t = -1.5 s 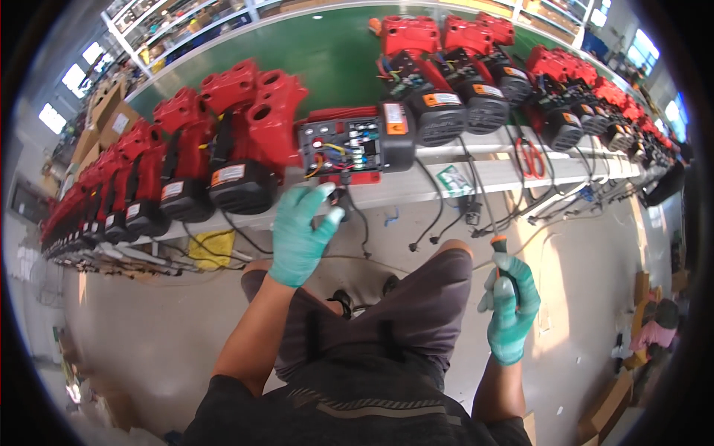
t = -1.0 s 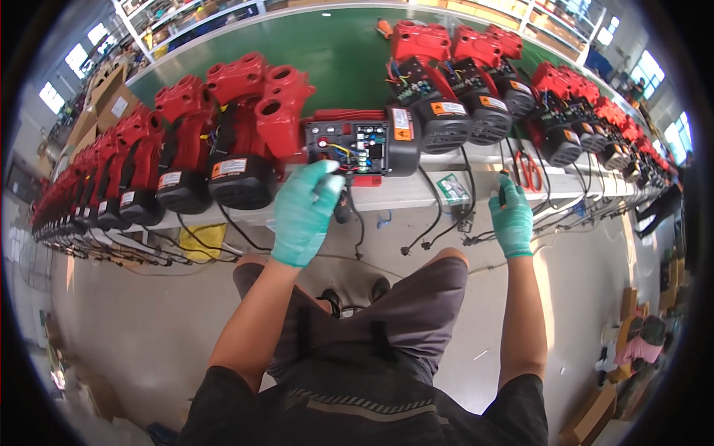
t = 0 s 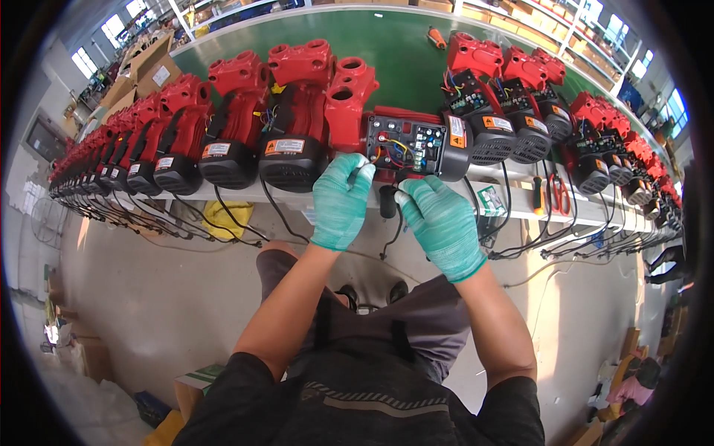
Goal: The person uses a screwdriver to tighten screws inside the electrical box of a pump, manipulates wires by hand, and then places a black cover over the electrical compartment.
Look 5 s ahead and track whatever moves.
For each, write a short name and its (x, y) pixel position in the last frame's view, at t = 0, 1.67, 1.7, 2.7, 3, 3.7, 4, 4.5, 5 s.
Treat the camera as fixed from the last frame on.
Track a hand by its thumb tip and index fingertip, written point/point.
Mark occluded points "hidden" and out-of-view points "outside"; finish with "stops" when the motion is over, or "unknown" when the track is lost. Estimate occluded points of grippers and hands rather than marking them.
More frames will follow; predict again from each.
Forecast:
left hand: (371, 167)/(367, 162) (398, 165)/(398, 151) (398, 165)/(398, 150) (397, 166)/(403, 158) (397, 166)/(401, 158) (405, 172)/(402, 158) stops
right hand: (399, 201)/(410, 181) (454, 173)/(442, 166) (452, 173)/(439, 166) (426, 163)/(418, 157) (419, 166)/(418, 157) (409, 171)/(412, 163) (411, 167)/(416, 166) (412, 168)/(412, 175) (426, 176)/(416, 155)

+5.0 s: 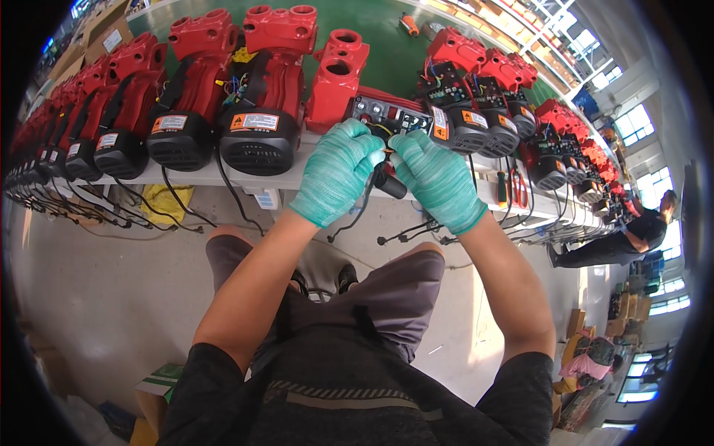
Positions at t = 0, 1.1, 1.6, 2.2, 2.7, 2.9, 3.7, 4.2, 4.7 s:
right hand: (402, 163)/(396, 141) (402, 161)/(396, 158) (394, 155)/(390, 170) (384, 162)/(391, 166) (401, 165)/(393, 152) (394, 158)/(394, 152) (396, 156)/(392, 152) (395, 162)/(401, 150) (413, 75)/(411, 75)

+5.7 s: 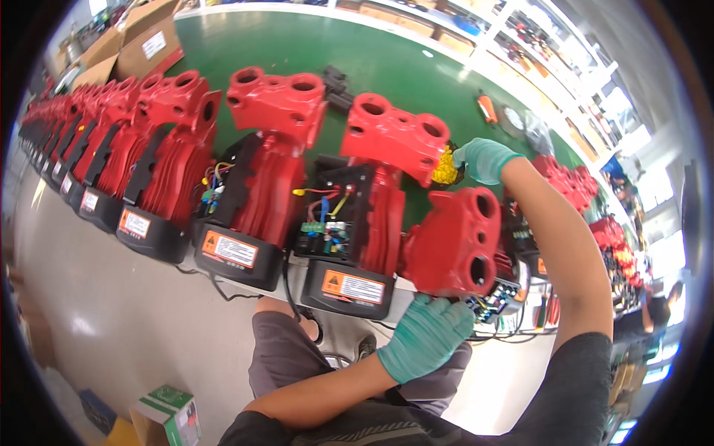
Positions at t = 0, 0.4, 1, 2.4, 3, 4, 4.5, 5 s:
left hand: (464, 333)/(468, 317) (455, 323)/(469, 309) (461, 317)/(461, 306) (452, 303)/(455, 296) stops
right hand: (469, 167)/(458, 162) (453, 168)/(452, 160) (468, 156)/(462, 152) (471, 311)/(477, 300) (472, 312)/(477, 302) (465, 307)/(470, 305) (465, 314)/(472, 304) (468, 316)/(474, 306)

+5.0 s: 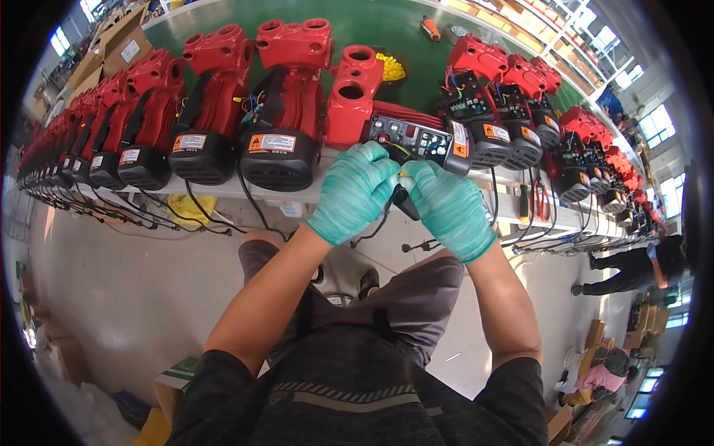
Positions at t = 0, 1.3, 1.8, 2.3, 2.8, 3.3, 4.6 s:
left hand: (393, 179)/(395, 172) (388, 177)/(393, 171) (388, 175)/(391, 170) (389, 178)/(389, 174) (383, 177)/(386, 169) (359, 140)/(345, 89) (379, 58)/(414, 35)
right hand: (410, 181)/(413, 169) (406, 181)/(410, 170) (407, 182)/(409, 172) (399, 170)/(404, 179) (403, 167)/(402, 179) (467, 153)/(474, 146) (365, 197)/(414, 147)

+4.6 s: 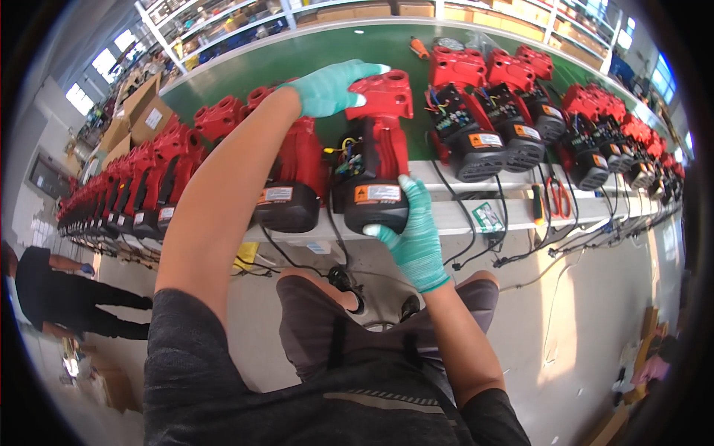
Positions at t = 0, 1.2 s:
left hand: (361, 98)/(387, 67) (338, 96)/(360, 63)

